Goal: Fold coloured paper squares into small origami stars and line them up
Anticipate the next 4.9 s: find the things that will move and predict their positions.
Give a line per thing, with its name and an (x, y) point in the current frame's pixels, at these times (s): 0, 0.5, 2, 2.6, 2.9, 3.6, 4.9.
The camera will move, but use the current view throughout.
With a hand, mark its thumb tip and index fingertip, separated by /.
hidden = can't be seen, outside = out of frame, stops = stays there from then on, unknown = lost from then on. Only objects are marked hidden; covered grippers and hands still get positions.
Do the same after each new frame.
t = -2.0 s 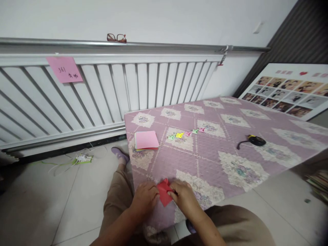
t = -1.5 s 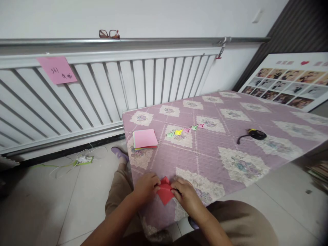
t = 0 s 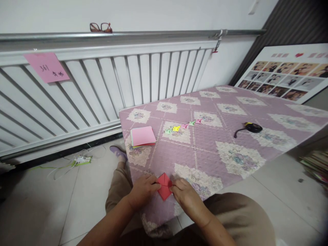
left hand: (157, 187)/(160, 189) (157, 187)/(159, 188) (159, 195)/(165, 187) (148, 190)/(154, 183) (146, 187)/(153, 183) (160, 201)/(165, 188) (160, 204)/(168, 196)
right hand: (170, 189)/(170, 193) (171, 190)/(169, 192) (178, 194)/(170, 187) (168, 198)/(161, 189) (168, 197)/(162, 189) (172, 202)/(164, 191) (169, 179)/(168, 179)

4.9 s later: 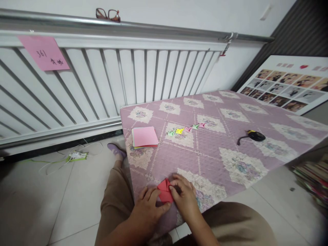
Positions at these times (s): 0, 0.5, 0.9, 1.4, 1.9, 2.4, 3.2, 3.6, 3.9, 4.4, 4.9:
left hand: (161, 211)/(170, 203) (162, 215)/(169, 204) (159, 207)/(165, 199) (165, 189)/(165, 191) (166, 193)/(164, 195) (165, 197)/(165, 196) (167, 205)/(170, 195) (164, 212)/(169, 200) (163, 215)/(169, 204) (162, 218)/(168, 206) (156, 199)/(161, 184)
right hand: (172, 185)/(170, 185) (172, 192)/(168, 186) (172, 192)/(171, 194) (173, 193)/(171, 195) (174, 196)/(172, 196) (174, 197)/(171, 197) (178, 207)/(172, 195) (169, 214)/(166, 199) (171, 218)/(166, 201) (182, 207)/(178, 196) (174, 193)/(174, 187)

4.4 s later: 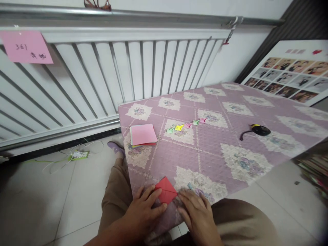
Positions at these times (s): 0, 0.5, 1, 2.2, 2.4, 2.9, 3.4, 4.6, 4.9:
left hand: (160, 217)/(166, 205) (154, 198)/(159, 183) (159, 193)/(160, 183) (159, 188)/(160, 187) (159, 184)/(162, 184) (158, 197)/(159, 200) (158, 197)/(159, 200) (158, 192)/(156, 196) (158, 192)/(155, 196)
right hand: (180, 206)/(177, 194) (173, 192)/(173, 186) (175, 194)/(174, 188) (174, 190)/(173, 194) (174, 185)/(172, 187) (175, 199)/(170, 200) (171, 198)/(169, 198) (173, 194)/(177, 200) (173, 194)/(177, 200)

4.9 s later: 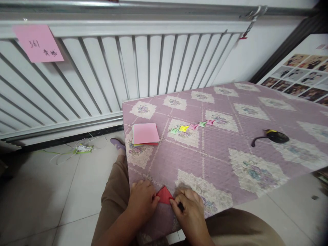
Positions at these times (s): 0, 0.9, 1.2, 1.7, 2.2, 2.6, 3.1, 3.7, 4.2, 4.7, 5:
left hand: (156, 196)/(154, 199) (157, 195)/(153, 198) (157, 195)/(154, 195) (161, 202)/(163, 203) (161, 202)/(165, 199) (161, 202)/(165, 196) (161, 200)/(166, 193) (156, 197)/(164, 191) (157, 194)/(163, 191) (152, 195)/(151, 198) (151, 195)/(151, 199)
right hand: (172, 199)/(176, 205) (172, 198)/(177, 206) (173, 198)/(177, 204) (174, 199)/(177, 205) (174, 198)/(177, 206) (175, 198)/(178, 206) (175, 198)/(178, 206) (180, 201)/(178, 203) (165, 208)/(159, 199) stops

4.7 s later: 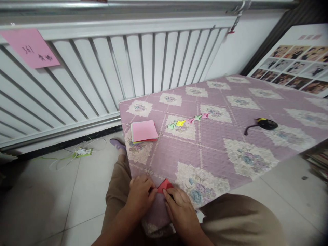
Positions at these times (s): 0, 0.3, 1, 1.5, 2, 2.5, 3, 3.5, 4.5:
left hand: (155, 188)/(154, 191) (154, 188)/(154, 191) (154, 187)/(154, 190) (163, 202)/(167, 190) (169, 209)/(170, 192) (168, 207)/(169, 192) (172, 207)/(170, 192) (169, 207)/(170, 192) (169, 210)/(169, 192)
right hand: (168, 198)/(163, 190) (169, 199)/(163, 190) (170, 199)/(163, 193) (173, 201)/(165, 193) (174, 201)/(169, 190) (168, 202)/(165, 186) (168, 200)/(165, 185) (167, 202)/(164, 183) (181, 208)/(174, 196)

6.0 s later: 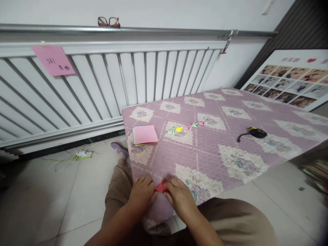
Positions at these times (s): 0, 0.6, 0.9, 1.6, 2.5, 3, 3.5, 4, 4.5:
red origami paper: (162, 186) (163, 185) (163, 185) (164, 179) (164, 185) (165, 188) (163, 192) (163, 190) (164, 190)
left hand: (156, 190)/(154, 189) (159, 189)/(157, 189) (159, 189)/(156, 189) (157, 184)/(165, 178) (163, 193)/(163, 189) (161, 193)/(160, 194) (156, 198)/(158, 200) (161, 194)/(159, 188) unknown
right hand: (167, 192)/(164, 188) (166, 189)/(164, 190) (166, 190)/(165, 190) (168, 178)/(167, 182) (170, 181)/(169, 187) (175, 187)/(169, 190) (166, 200)/(164, 204) (165, 189)/(170, 196) (169, 190)/(171, 198)

